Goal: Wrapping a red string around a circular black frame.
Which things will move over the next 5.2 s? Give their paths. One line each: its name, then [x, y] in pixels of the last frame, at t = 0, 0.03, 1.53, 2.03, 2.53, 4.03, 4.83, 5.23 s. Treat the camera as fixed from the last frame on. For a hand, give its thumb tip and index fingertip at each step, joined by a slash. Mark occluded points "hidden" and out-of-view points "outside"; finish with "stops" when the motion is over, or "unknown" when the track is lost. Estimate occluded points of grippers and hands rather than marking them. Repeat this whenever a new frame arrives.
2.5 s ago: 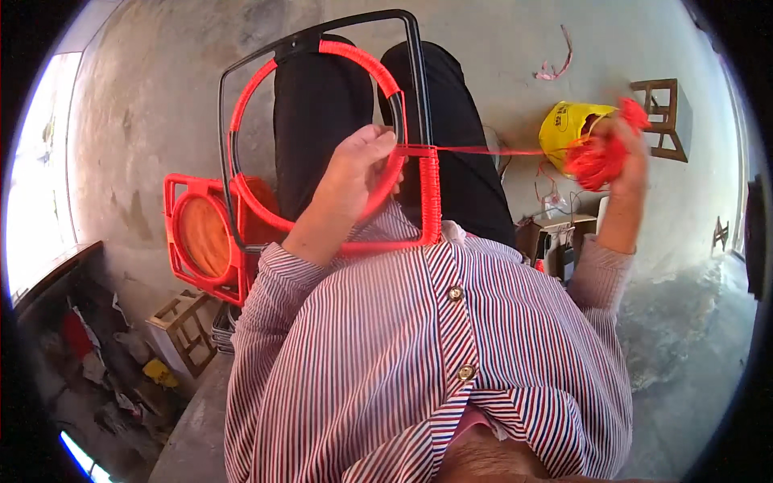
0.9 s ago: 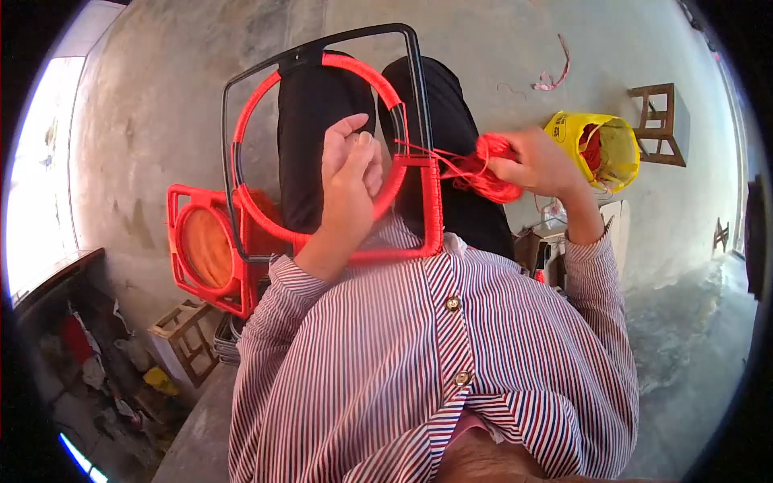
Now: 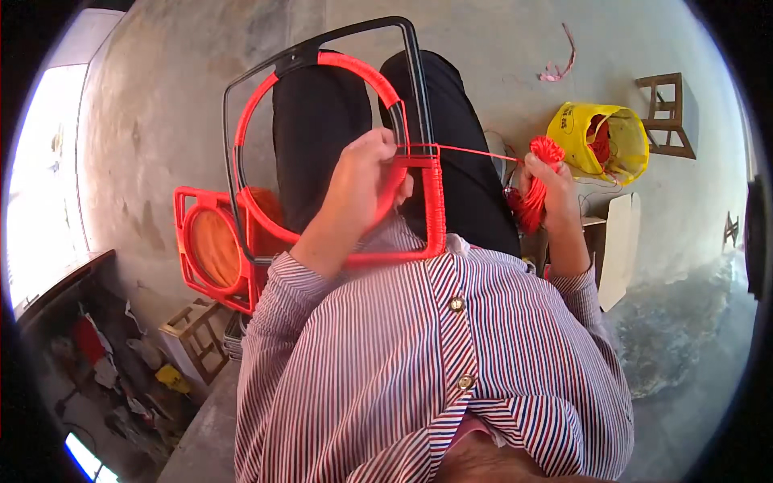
bundle of red string: [535, 184] [536, 183] [497, 143] [482, 175] [488, 184] [404, 140] [597, 145] [502, 161]
left hand: [389, 149]/[399, 152] [388, 152]/[396, 155] [392, 156]/[412, 146] [408, 162]/[412, 147] [407, 161]/[406, 159] [353, 129]/[369, 122] [391, 130]/[405, 113] [385, 148]/[410, 136]
right hand: [531, 153]/[532, 171] [531, 157]/[532, 174] [548, 155]/[537, 134] [483, 163]/[479, 148] [472, 164]/[472, 152] [442, 126]/[438, 104] [624, 118]/[603, 96] [480, 152]/[478, 148]

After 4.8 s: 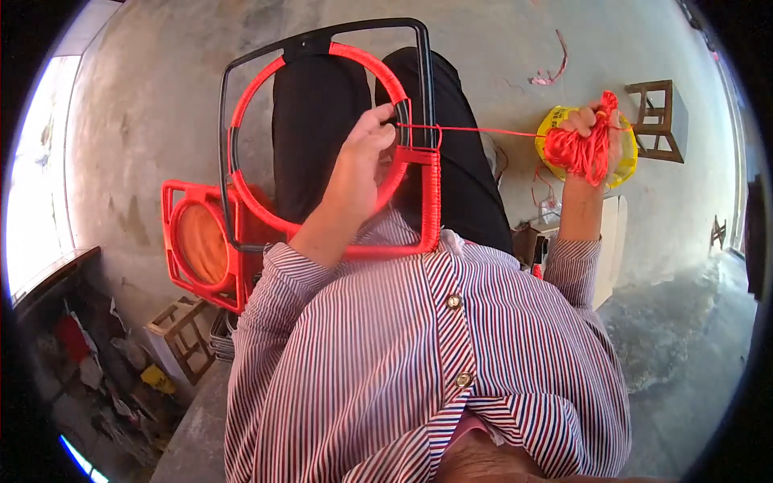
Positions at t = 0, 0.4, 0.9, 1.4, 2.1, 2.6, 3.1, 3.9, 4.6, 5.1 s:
black frame with red-wrapped ring: [325, 141] [319, 139] [317, 143] [314, 155] [316, 154] [307, 148] [324, 147] [319, 144] stops
bundle of red string: [586, 145] [494, 158] [466, 159] [452, 178] [448, 177] [542, 164] [516, 129] [406, 127] [448, 149] [445, 146]
left hand: [386, 126]/[400, 110] [381, 144]/[405, 133] [383, 159]/[386, 163] [390, 164]/[387, 172] [383, 166]/[389, 162] [378, 142]/[379, 156] [388, 137]/[403, 145] [385, 152]/[399, 142] [406, 161]/[402, 120] [394, 159]/[392, 148]
right hand: [613, 120]/[593, 98] [473, 149]/[471, 145] [449, 138]/[448, 137] [428, 178]/[431, 162] [429, 177]/[430, 153] [557, 135]/[543, 124] [524, 112]/[518, 93] [455, 151]/[454, 129] [512, 134]/[470, 120] [455, 144]/[447, 107]

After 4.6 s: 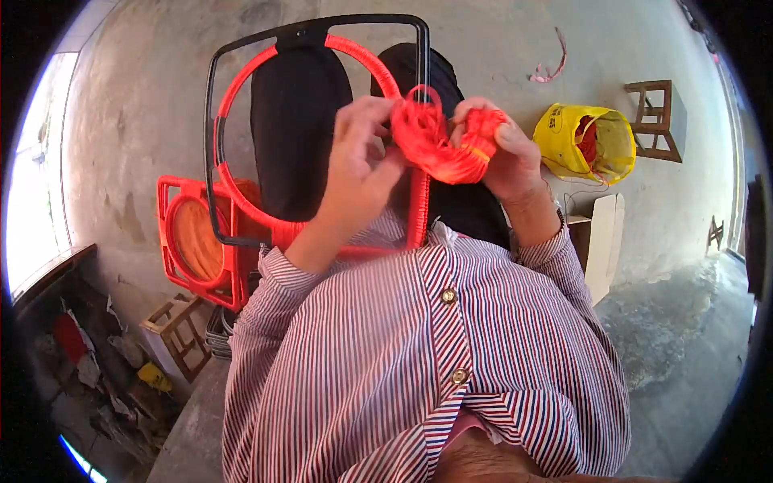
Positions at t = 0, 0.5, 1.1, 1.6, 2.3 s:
bundle of red string: [444, 145] [441, 141] [478, 160] [594, 177] [508, 176]
left hand: [401, 157]/[398, 115] [389, 155]/[387, 143] [375, 126]/[381, 132] [387, 134]/[399, 119] [394, 157]/[388, 149]
right hand: [510, 130]/[466, 115] [451, 140]/[443, 102] [496, 156]/[478, 111] [603, 152]/[599, 130] [504, 158]/[509, 139]

